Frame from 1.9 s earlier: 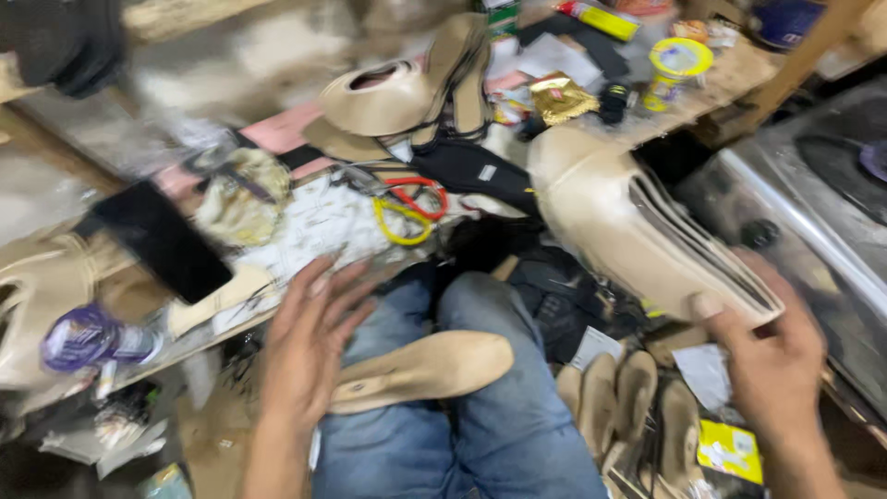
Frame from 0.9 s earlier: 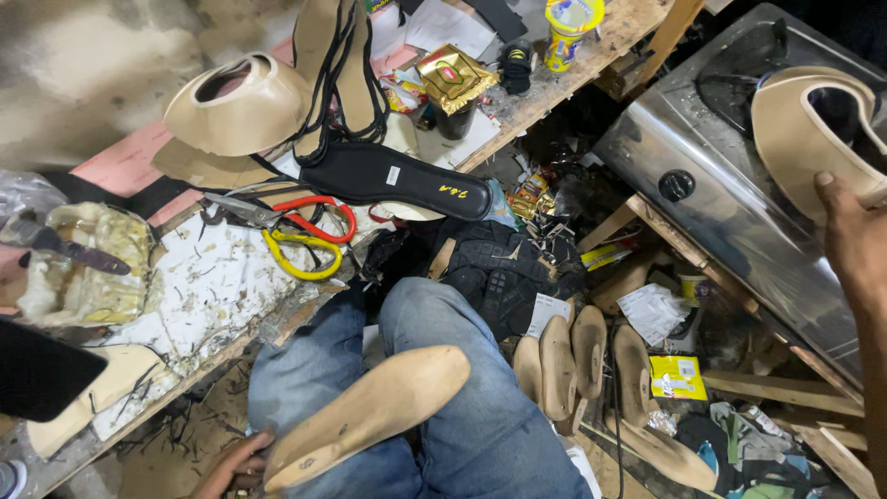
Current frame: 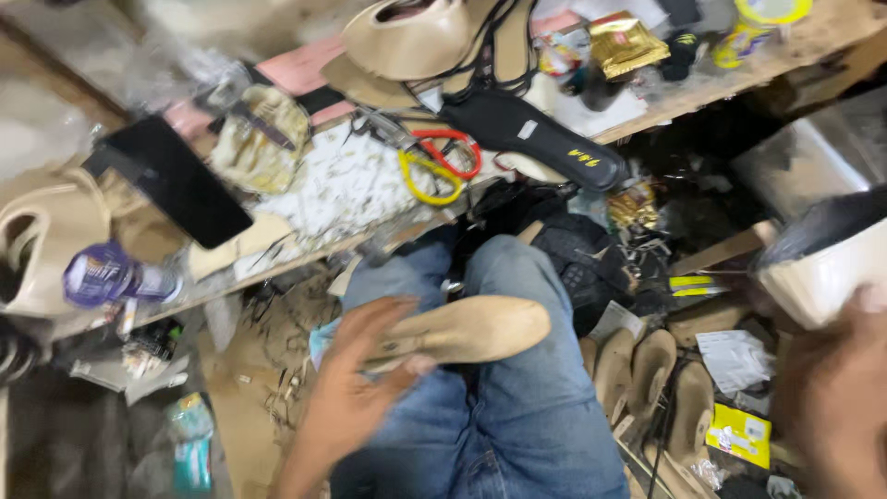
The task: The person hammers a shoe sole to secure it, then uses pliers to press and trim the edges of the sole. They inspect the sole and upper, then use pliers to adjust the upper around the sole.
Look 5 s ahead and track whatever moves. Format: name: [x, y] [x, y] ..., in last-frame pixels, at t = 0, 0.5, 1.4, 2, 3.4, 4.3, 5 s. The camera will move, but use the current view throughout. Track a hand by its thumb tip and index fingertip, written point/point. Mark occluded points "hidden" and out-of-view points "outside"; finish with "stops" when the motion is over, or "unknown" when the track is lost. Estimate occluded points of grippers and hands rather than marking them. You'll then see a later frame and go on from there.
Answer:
beige leather shoe upper: [832, 263] [415, 349] [467, 329] [489, 328] [478, 336] [377, 315] [263, 341]
wooden shoe last with insole: [457, 333] [479, 347] [439, 339] [469, 340] [469, 360] [350, 368] [283, 341]
left hand: [424, 368]/[411, 310] [312, 464]/[364, 373] [340, 363]/[350, 338] [398, 371]/[373, 330] [393, 382]/[382, 359] [458, 374]/[398, 321] [287, 346]/[263, 310]
right hand: [797, 332]/[819, 312] [635, 297]/[569, 256] [533, 299]/[533, 305] [572, 311]/[560, 311] [563, 319]/[568, 311] [461, 304]/[466, 279] [341, 410]/[278, 293]

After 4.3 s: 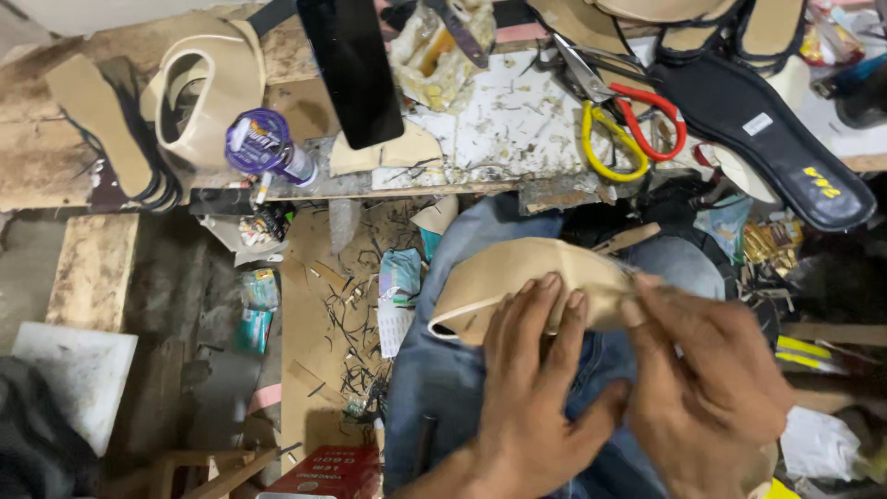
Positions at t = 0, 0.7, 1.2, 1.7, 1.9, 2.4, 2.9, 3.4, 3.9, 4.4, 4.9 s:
beige leather shoe upper: [534, 281] [428, 272] [437, 273] [457, 271] [465, 272] [470, 284] [520, 365] [539, 408] [519, 351] [479, 315] [467, 296]
wooden shoe last with insole: [478, 322] [432, 278] [442, 279] [460, 279] [468, 280] [471, 293] [485, 320] [509, 359] [449, 317] [459, 332] [468, 346]
dark metal pincer pliers: hidden hidden hidden [558, 61] [560, 65] outside [703, 433] outside [611, 381] [529, 329] [503, 313]
left hand: [600, 374]/[558, 297] [448, 284]/[426, 237] [418, 247]/[421, 217] [443, 259]/[445, 222] [453, 263]/[453, 226] [465, 280]/[456, 231] [605, 413]/[609, 366] [609, 474]/[634, 443] [546, 394]/[548, 335] [480, 336]/[484, 286] [456, 316]/[464, 262]
right hand: [643, 307]/[669, 283] [482, 369]/[484, 234] [591, 162]/[603, 100] [581, 109]/[581, 82] [584, 75]/[592, 47] [646, 5]/[658, 18] [724, 471]/[699, 433] outside [612, 418]/[637, 405] [536, 368]/[550, 344] [511, 343]/[522, 314]

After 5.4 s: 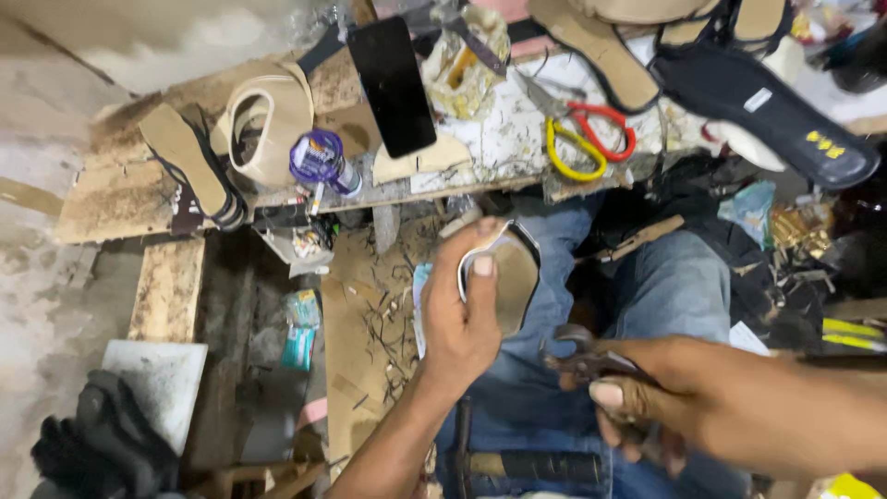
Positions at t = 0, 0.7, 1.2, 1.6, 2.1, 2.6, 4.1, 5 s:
beige leather shoe upper: [499, 274] [521, 278] [530, 283] [561, 330] [558, 314] [501, 279] [617, 252] [666, 303]
wooden shoe last with insole: [509, 284] [536, 300] [536, 288] [514, 288] [509, 278] [513, 299] [616, 259] [669, 308]
dark metal pincer pliers: [596, 363] [592, 231] [602, 231] [652, 373] [617, 335] [540, 287] outside outside
hammer with black-wrapped handle: [520, 467] [520, 467] [520, 467] [520, 467] [520, 467] [520, 467] [487, 471] [834, 215]
left hand: [492, 265]/[496, 233] [524, 277]/[531, 240] [546, 296]/[542, 249] [595, 345]/[599, 307] [583, 331]/[586, 279] [497, 278]/[506, 246] [615, 171]/[609, 154] [682, 243]/[680, 221]
right hand: [607, 379]/[600, 373] [547, 268]/[562, 234] [574, 291]/[583, 235] [643, 399]/[640, 417] [621, 370]/[636, 351] [559, 325]/[569, 309] [522, 486]/[518, 455] [800, 265]/[786, 232]

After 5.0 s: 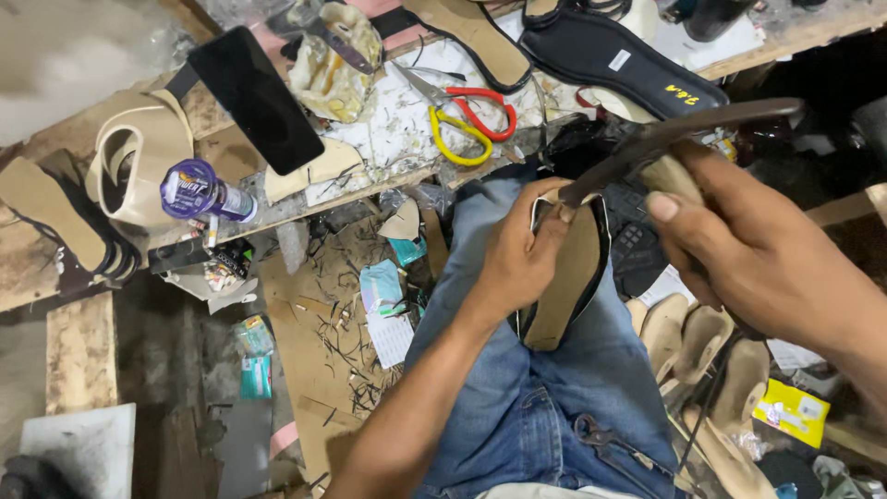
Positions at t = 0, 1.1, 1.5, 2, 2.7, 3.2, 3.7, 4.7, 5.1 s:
beige leather shoe upper: [565, 270] [572, 267] [573, 275] [480, 263] [426, 284] [423, 290] [459, 279] [514, 366] [444, 270]
wooden shoe last with insole: [568, 274] [571, 277] [571, 285] [482, 266] [421, 294] [416, 298] [478, 308] [525, 424] [444, 270]
hammer with black-wrapped handle: [672, 166] [813, 306] [827, 330] [493, 446] [491, 426] stops
left hand: [567, 211]/[566, 189] [596, 255]/[575, 197] [592, 262]/[574, 208] [465, 230]/[433, 187] [333, 267]/[317, 232] [331, 263]/[314, 211] [415, 275]/[438, 251] [457, 331]/[479, 332] [480, 326]/[483, 294]
right hand: [657, 216]/[647, 186] [660, 281]/[663, 247] [715, 381]/[715, 347] [519, 455]/[529, 413] [506, 335]/[510, 279] [567, 315]/[510, 290] [531, 373]/[538, 303] [569, 330]/[544, 321] [500, 253]/[498, 248]

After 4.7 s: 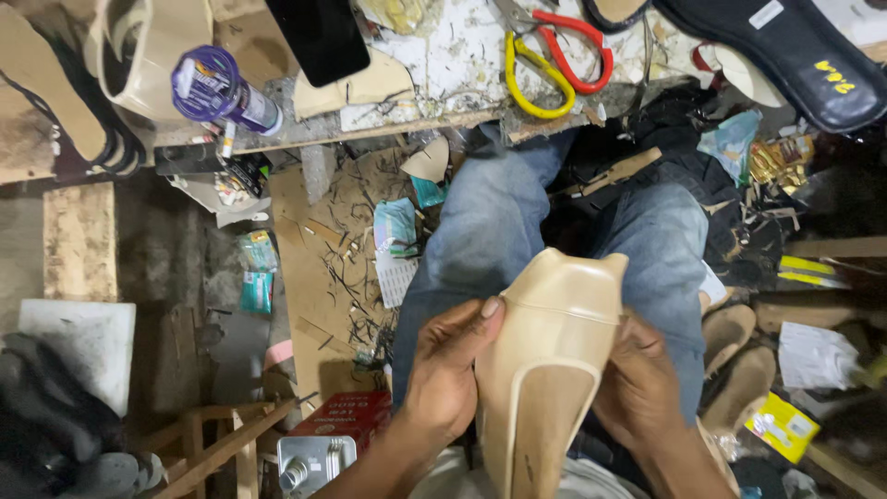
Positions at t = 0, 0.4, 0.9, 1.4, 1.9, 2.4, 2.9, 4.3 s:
beige leather shoe upper: [547, 353] [491, 236] [478, 274] [393, 189] [401, 239] [429, 239] [376, 348] [525, 210]
wooden shoe last with insole: [549, 416] [491, 236] [481, 261] [385, 200] [436, 197] [436, 240] [438, 276] [574, 236]
left hand: [496, 308]/[520, 312] [523, 307]/[537, 275] [494, 282]/[502, 213] [342, 207]/[367, 148] [302, 275]/[312, 161] [363, 271]/[386, 178] [266, 317]/[278, 196] [447, 185]/[488, 149]
right hand: [614, 325]/[586, 309] [559, 229]/[553, 220] [514, 266]/[495, 228] [491, 369]/[523, 237] [496, 341]/[546, 214] [555, 293]/[565, 236] [510, 357]/[525, 308] [578, 307]/[617, 260]

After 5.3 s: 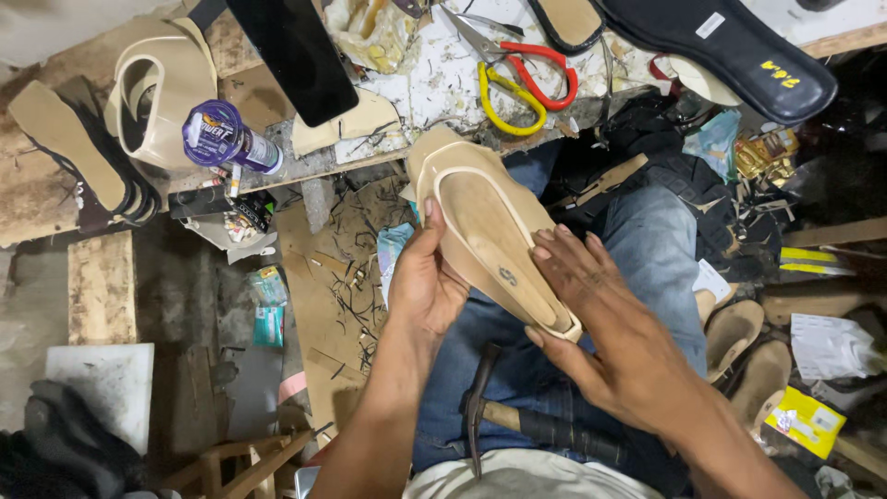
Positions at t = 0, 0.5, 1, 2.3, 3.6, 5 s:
beige leather shoe upper: [485, 236] [480, 222] [521, 312] [474, 249] [460, 259] [462, 265]
wooden shoe last with insole: [495, 247] [498, 234] [526, 360] [475, 253] [466, 248] [473, 243]
dark metal pincer pliers: [639, 425] [639, 425] [639, 425] [639, 425] [637, 424] [468, 253]
left hand: [426, 204]/[455, 192] [429, 193]/[442, 165] [486, 286]/[498, 253] [501, 316]/[516, 289] [452, 256]/[424, 226] [444, 233]/[441, 229]
right hand: [541, 341]/[545, 253] [539, 314]/[554, 240] [593, 295]/[557, 262] [539, 250]/[524, 234] [633, 441]/[654, 425] [503, 267]/[497, 254]

